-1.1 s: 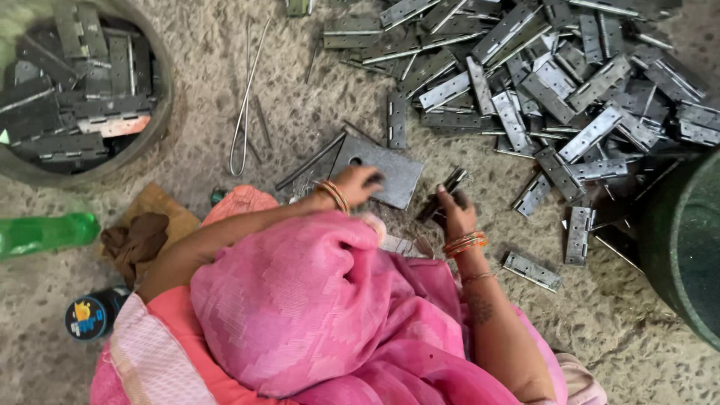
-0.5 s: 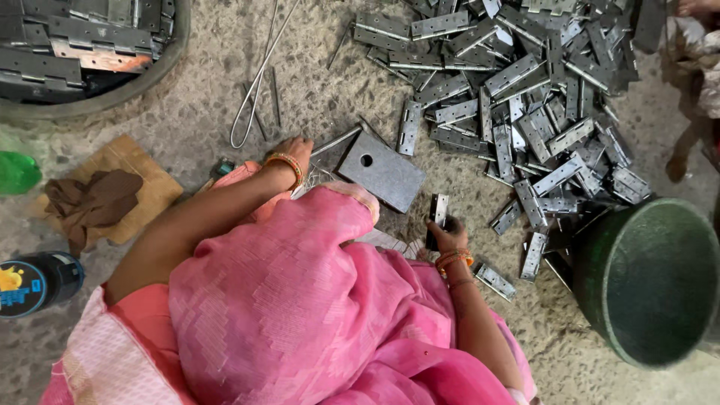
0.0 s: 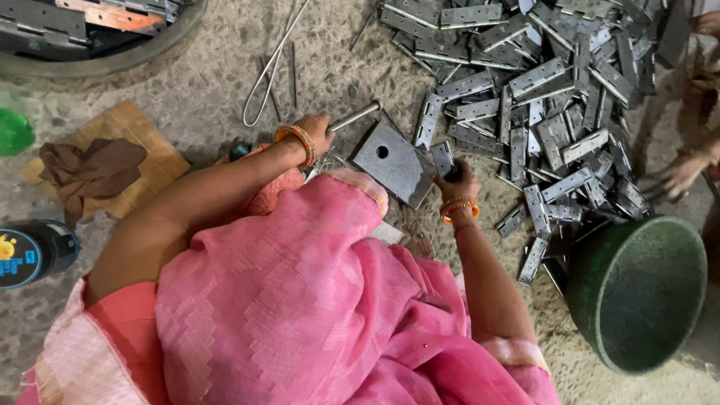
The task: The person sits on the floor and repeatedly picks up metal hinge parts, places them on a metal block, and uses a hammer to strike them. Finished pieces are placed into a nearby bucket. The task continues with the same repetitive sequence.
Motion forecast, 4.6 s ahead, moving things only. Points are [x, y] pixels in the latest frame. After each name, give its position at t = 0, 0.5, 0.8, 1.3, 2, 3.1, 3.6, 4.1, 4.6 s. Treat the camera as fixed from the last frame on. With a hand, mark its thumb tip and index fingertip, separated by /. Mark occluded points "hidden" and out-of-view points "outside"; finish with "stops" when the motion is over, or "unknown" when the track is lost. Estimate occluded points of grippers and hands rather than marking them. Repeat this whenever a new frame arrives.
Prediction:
steel rod used as a hammer: [344, 121] [338, 124] [360, 115] [396, 136] [376, 121] [331, 107] [336, 105] [315, 113] [315, 113]
steel butt hinge: [443, 160] [413, 138] [413, 144] [419, 151] [403, 153] [403, 166] [422, 185] [411, 158] [397, 126]
left hand: [337, 130]/[327, 124] [334, 135]/[322, 131] [355, 121]/[343, 122] [386, 140]/[389, 132] [363, 136]/[358, 132] [319, 114]/[315, 115] [349, 130]/[344, 123] [371, 151]/[363, 146] [390, 119]/[383, 114]
right hand: [429, 172]/[452, 156] [408, 150]/[421, 128] [418, 151]/[426, 136] [419, 153]/[421, 144] [406, 166]/[426, 151] [399, 187]/[422, 177] [423, 195]/[423, 198] [369, 171]/[373, 167] [435, 208]/[434, 202]

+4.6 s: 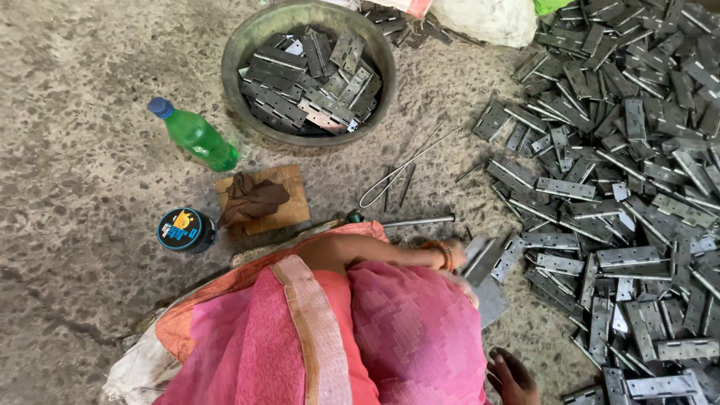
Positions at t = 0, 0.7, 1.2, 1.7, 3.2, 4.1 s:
steel butt hinge: [479, 259] [461, 245] [393, 79] hidden hidden hidden
steel butt hinge: [507, 258] [507, 258] [507, 258] [507, 258] [507, 240] [505, 345]
left hand: [474, 250]/[469, 244] [461, 245]/[452, 250] [398, 112]/[405, 119] [461, 222]/[455, 224] [489, 237]/[490, 226] [461, 329]/[487, 320]
right hand: [497, 354]/[496, 348] [495, 347]/[493, 339] [496, 349]/[494, 342] [495, 351]/[493, 342] [471, 344]/[474, 337] [501, 334]/[492, 329]

